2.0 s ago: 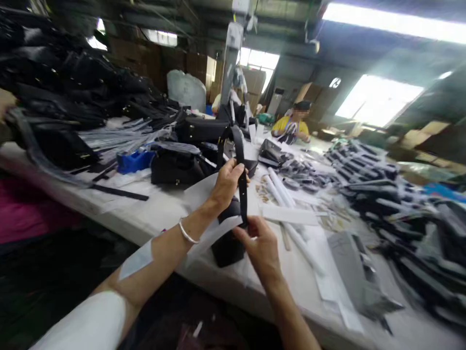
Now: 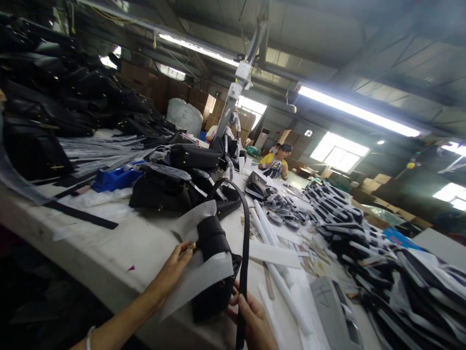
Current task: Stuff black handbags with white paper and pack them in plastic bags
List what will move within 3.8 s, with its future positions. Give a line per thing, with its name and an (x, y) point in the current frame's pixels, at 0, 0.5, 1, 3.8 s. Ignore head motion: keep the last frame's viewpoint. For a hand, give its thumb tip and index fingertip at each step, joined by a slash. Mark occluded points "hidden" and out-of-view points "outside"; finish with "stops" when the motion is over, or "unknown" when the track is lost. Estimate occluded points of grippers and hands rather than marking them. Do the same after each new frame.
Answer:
black handbag with strap and white paper: (214, 269) (228, 270) (234, 272) (216, 228)
left hand: (192, 245)/(193, 242) (208, 261)/(205, 243) (221, 257)/(223, 245) (89, 189)/(84, 195)
right hand: (241, 293)/(233, 302) (240, 307)/(232, 320) (232, 315)/(228, 309) (162, 264)/(169, 264)

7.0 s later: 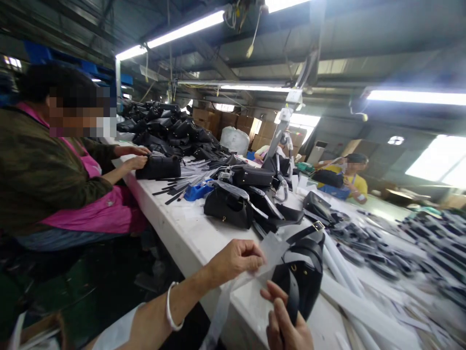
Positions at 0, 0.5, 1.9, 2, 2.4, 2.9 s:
black handbag with strap and white paper: (300, 272) (305, 277) (285, 267) (286, 267) (288, 265) (303, 253)
clear plastic strap sleeve: (237, 282) (245, 312) (241, 320) (241, 319) (237, 319) (243, 299)
left hand: (269, 264)/(265, 266) (249, 322)/(246, 323) (252, 327)/(247, 325) (252, 327)/(246, 325) (255, 318)/(250, 318) (267, 291)/(261, 294)
right hand: (273, 296)/(265, 290) (273, 297)/(273, 303) (316, 263)/(288, 272) unknown

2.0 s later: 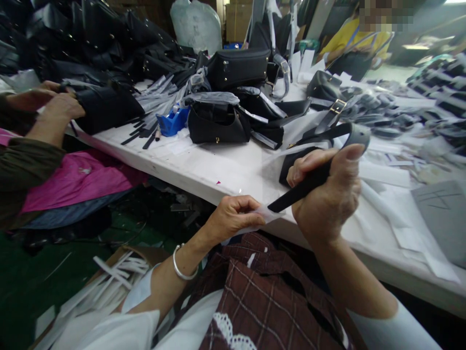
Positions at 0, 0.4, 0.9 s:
black handbag with strap and white paper: (310, 160) (310, 157) (324, 137)
clear plastic strap sleeve: (256, 218) (252, 219) (255, 204)
left hand: (269, 221)/(262, 219) (271, 214)/(265, 213) (279, 189)/(272, 192)

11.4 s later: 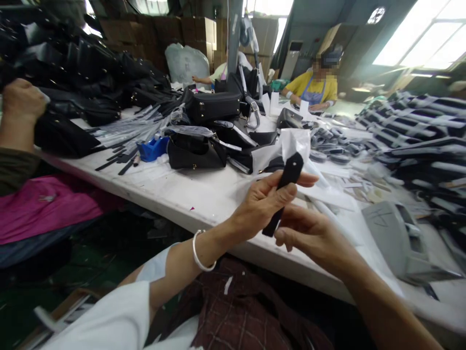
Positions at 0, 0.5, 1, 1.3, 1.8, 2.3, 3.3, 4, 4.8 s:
black handbag with strap and white paper: (275, 180) (275, 190) (274, 185) (275, 180) (276, 179) (277, 180) (280, 178) (278, 181) (278, 184)
clear plastic strap sleeve: (293, 148) (375, 152) (361, 142) (358, 131) (358, 132) (343, 121) (347, 119) (359, 127) (357, 147)
left hand: (302, 188)/(313, 181) (268, 195)/(271, 184) (276, 191)/(272, 179) (288, 189)/(273, 179) (285, 185)/(275, 182) (283, 186)/(275, 183) (276, 187)/(278, 183) (278, 186)/(276, 187) (271, 196)/(269, 198)
right hand: (277, 229)/(274, 220) (306, 189)/(308, 188) (290, 175)/(295, 174) (286, 169)/(292, 169) (286, 173)/(289, 173) (283, 175)/(285, 174) (280, 177)/(290, 183) (282, 180)/(294, 183) (281, 189)/(286, 184)

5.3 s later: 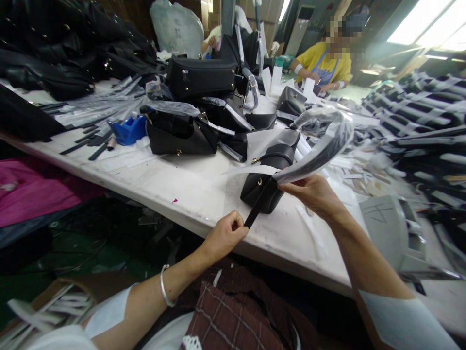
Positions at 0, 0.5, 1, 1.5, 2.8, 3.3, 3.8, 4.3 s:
clear plastic strap sleeve: (331, 131) (308, 122) (306, 120) (307, 127) (312, 124) (302, 137) (302, 139) (309, 130)
left hand: (244, 228)/(239, 229) (242, 238)/(236, 240) (242, 247)/(237, 247) (268, 205)/(266, 196) (266, 178)/(277, 169) (262, 180)/(273, 173) (262, 178)/(270, 170) (262, 188)/(269, 171)
right hand: (278, 186)/(281, 184) (280, 159)/(280, 171) (285, 154)/(282, 166) (273, 183)/(272, 178) (275, 180)/(272, 172) (276, 181)/(270, 174) (275, 178)/(272, 175) (286, 165)/(283, 165)

